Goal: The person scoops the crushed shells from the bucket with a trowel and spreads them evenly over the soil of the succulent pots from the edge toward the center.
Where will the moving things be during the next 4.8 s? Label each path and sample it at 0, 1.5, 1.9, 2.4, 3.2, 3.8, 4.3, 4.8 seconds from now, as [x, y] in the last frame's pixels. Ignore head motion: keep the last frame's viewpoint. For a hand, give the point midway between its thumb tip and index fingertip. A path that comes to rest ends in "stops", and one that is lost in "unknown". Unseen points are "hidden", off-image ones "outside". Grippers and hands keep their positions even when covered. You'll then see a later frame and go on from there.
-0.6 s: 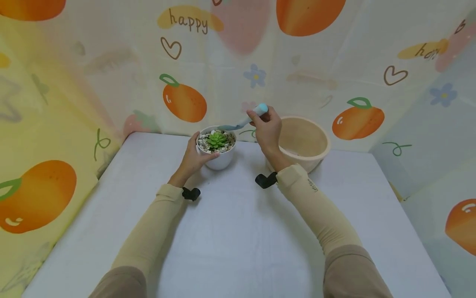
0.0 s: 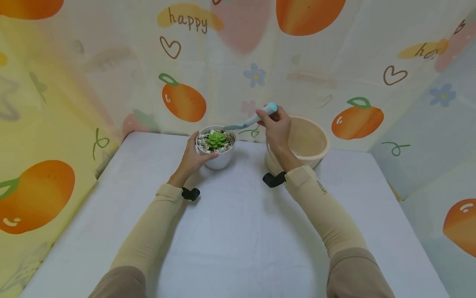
light blue trowel: [249, 121] [286, 122] [302, 119] [311, 119] [300, 134] [292, 137] [294, 139] [298, 140]
right hand: [255, 109] [295, 110] [312, 106] [322, 106] [302, 121] [289, 128] [293, 130] [299, 131]

